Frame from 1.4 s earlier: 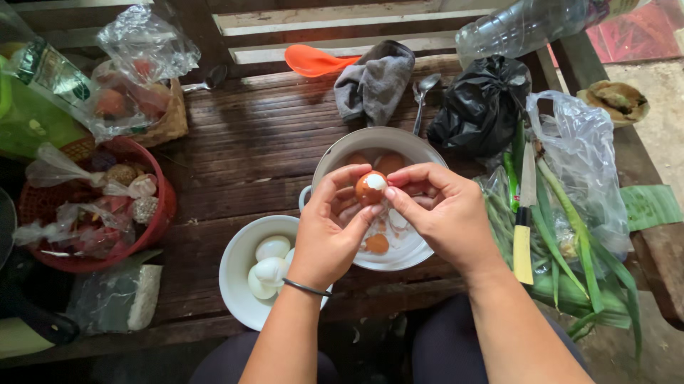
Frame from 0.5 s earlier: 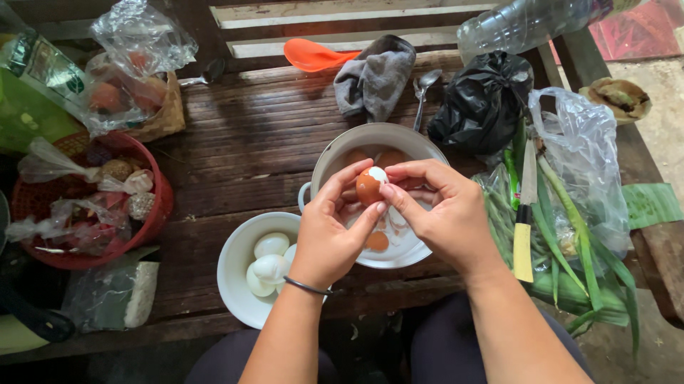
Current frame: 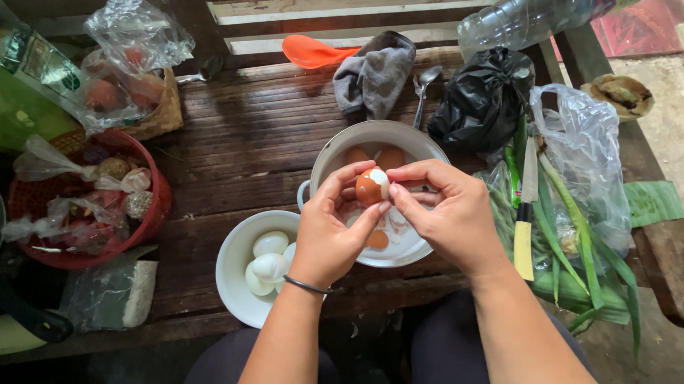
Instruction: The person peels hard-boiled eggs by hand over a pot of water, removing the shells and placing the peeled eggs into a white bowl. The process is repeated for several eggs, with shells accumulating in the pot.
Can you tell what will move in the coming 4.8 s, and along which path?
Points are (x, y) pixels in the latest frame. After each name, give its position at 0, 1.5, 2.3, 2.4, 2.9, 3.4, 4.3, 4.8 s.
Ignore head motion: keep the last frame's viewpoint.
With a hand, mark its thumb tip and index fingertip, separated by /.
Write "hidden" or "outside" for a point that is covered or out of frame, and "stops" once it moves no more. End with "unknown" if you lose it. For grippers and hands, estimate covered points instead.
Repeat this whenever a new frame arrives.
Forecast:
hard-boiled egg: (372, 186) (372, 188) (358, 180) (357, 179) (369, 184) (370, 184) (370, 188) (367, 183)
left hand: (387, 207)/(374, 164) (376, 192)/(370, 172) (350, 177)/(350, 156) (349, 177)/(351, 158) (377, 193)/(368, 164) (374, 193)/(366, 164) (371, 190)/(370, 164) (364, 185)/(364, 155)
right hand: (392, 190)/(392, 174) (386, 190)/(393, 180) (394, 224)/(377, 216) (398, 233)/(381, 227) (386, 185)/(387, 175) (405, 176)/(400, 166) (394, 181)/(398, 175) (407, 177)/(399, 160)

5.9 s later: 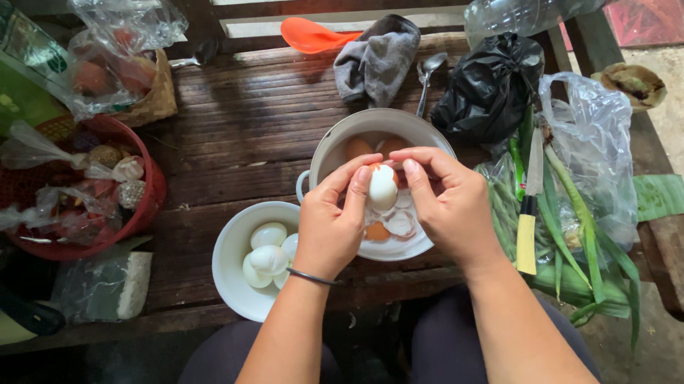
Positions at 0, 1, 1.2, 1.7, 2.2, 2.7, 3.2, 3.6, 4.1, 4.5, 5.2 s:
hard-boiled egg: (382, 187) (377, 185) (379, 182) (368, 179) (369, 185) (376, 192) (370, 190) (367, 191) (367, 194) (368, 195) (341, 195)
left hand: (368, 171)/(377, 159) (357, 168)/(371, 159) (356, 167)/(374, 156) (341, 165)/(360, 156) (369, 173)/(374, 158) (368, 174)/(379, 165) (366, 171)/(376, 160) (372, 173)/(378, 158) (389, 202)/(370, 141) (387, 209)/(359, 122) (323, 185)/(350, 120)
right hand: (406, 165)/(395, 158) (407, 164)/(401, 156) (416, 158)/(405, 156) (387, 174)/(379, 160) (390, 174)/(389, 163) (386, 173)/(384, 169) (376, 178)/(378, 165) (385, 172)/(385, 169) (432, 146)/(428, 140) (393, 176)/(396, 147) (419, 162)/(406, 147)

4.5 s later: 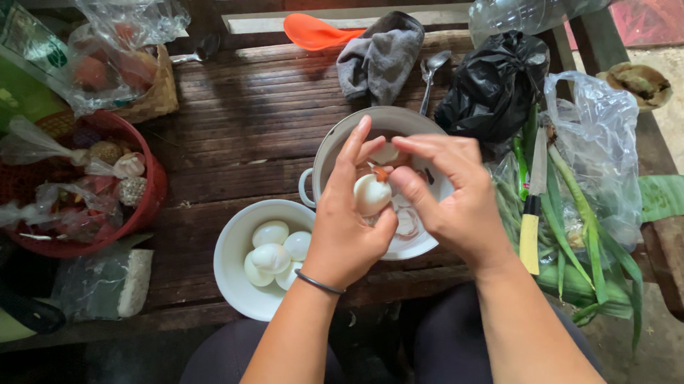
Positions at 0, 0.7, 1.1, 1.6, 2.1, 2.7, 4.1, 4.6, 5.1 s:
hard-boiled egg: (371, 194) (344, 194) (315, 202) (269, 234) (288, 220) stops
hard-boiled egg: hidden hidden hidden hidden (361, 188) (397, 287) (382, 278) (377, 284) (378, 283)
left hand: (390, 208)/(362, 121) (327, 184)/(354, 118) (312, 191)/(325, 142) (284, 246)/(279, 209) (273, 223)/(266, 202) (311, 244)/(313, 229) (327, 253)/(329, 239) stops
right hand: (396, 175)/(399, 146) (422, 161)/(410, 145) (411, 172)/(399, 155) (350, 196)/(344, 167) (362, 208)/(355, 170) (390, 309)/(384, 272) (385, 301)/(378, 262) (378, 304)/(369, 272) (375, 301)/(376, 265)

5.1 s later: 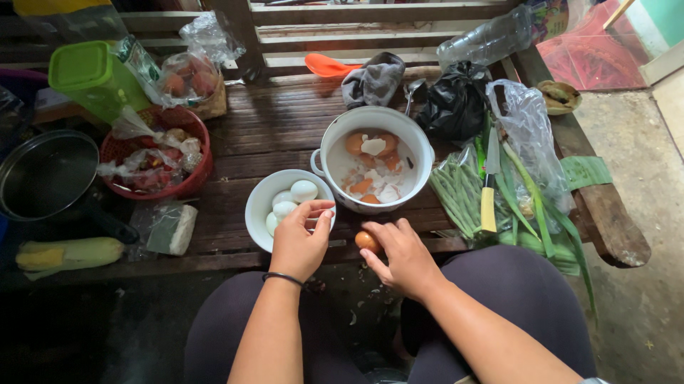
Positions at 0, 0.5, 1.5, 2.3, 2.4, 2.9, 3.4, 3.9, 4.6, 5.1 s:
hard-boiled egg: (368, 241) (368, 220) (364, 161) (364, 153) (366, 153) (365, 159) (362, 158) (359, 155) (366, 157) (361, 154)
left hand: (328, 213)/(331, 204) (349, 218)/(350, 204) (364, 168)/(359, 149) (367, 164)/(360, 141) (366, 165)/(359, 147) (369, 164)/(364, 149) (361, 160)/(357, 144) (361, 162)/(355, 143) (370, 168)/(362, 146) (360, 164)/(356, 140)
right hand: (365, 256)/(366, 227) (368, 237)/(374, 214) (373, 163)/(376, 157) (380, 157)/(379, 149) (380, 154)/(380, 144) (377, 153)/(379, 145) (382, 163)/(385, 160) (376, 166)/(376, 158) (379, 152)/(385, 151) (383, 148)/(378, 141)

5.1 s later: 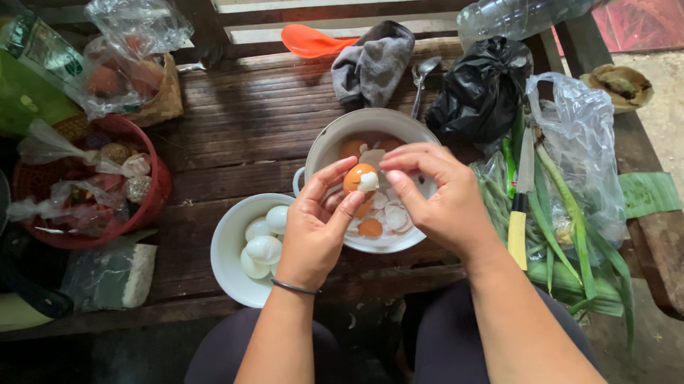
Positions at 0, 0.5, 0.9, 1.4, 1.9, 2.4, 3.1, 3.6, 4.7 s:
left hand: (360, 196)/(354, 160) (363, 192)/(359, 166) (359, 193)/(359, 167) (363, 199)/(355, 161) (365, 193)/(353, 169) (366, 195)/(355, 171) (342, 181)/(348, 164) (364, 196)/(357, 167) (360, 193)/(354, 168)
right hand: (391, 175)/(385, 165) (383, 185)/(383, 173) (390, 176)/(392, 169) (373, 191)/(376, 168) (374, 186)/(383, 183) (380, 186)/(388, 182) (380, 190)/(372, 163) (377, 190)/(376, 173) (377, 184)/(369, 165)

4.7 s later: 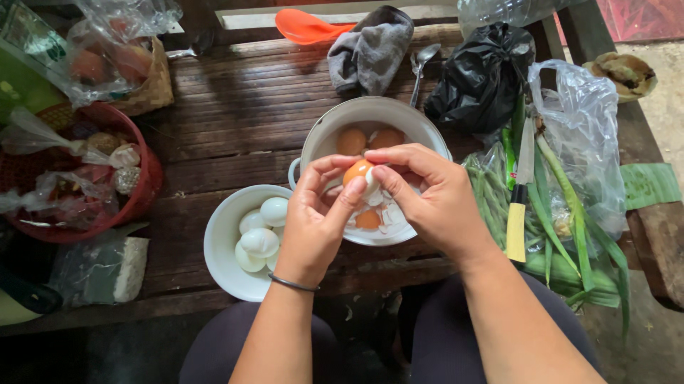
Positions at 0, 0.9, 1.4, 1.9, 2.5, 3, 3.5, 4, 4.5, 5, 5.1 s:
hard-boiled egg: (361, 178) (368, 186) (372, 182) (371, 189) (372, 176) (368, 173) (357, 167) stops
left hand: (359, 184)/(353, 159) (348, 173)/(365, 168) (363, 184)/(362, 175) (358, 192)/(361, 183) (354, 175)/(365, 164) (345, 172)/(364, 158) (337, 170)/(355, 154) stops
right hand: (377, 175)/(368, 154) (384, 169)/(377, 159) (388, 165)/(381, 158) (385, 170)/(377, 161) (384, 167)/(375, 154) (407, 148)/(396, 140) (377, 173)/(369, 151) (370, 181)/(370, 156) (376, 177)/(375, 161) stops

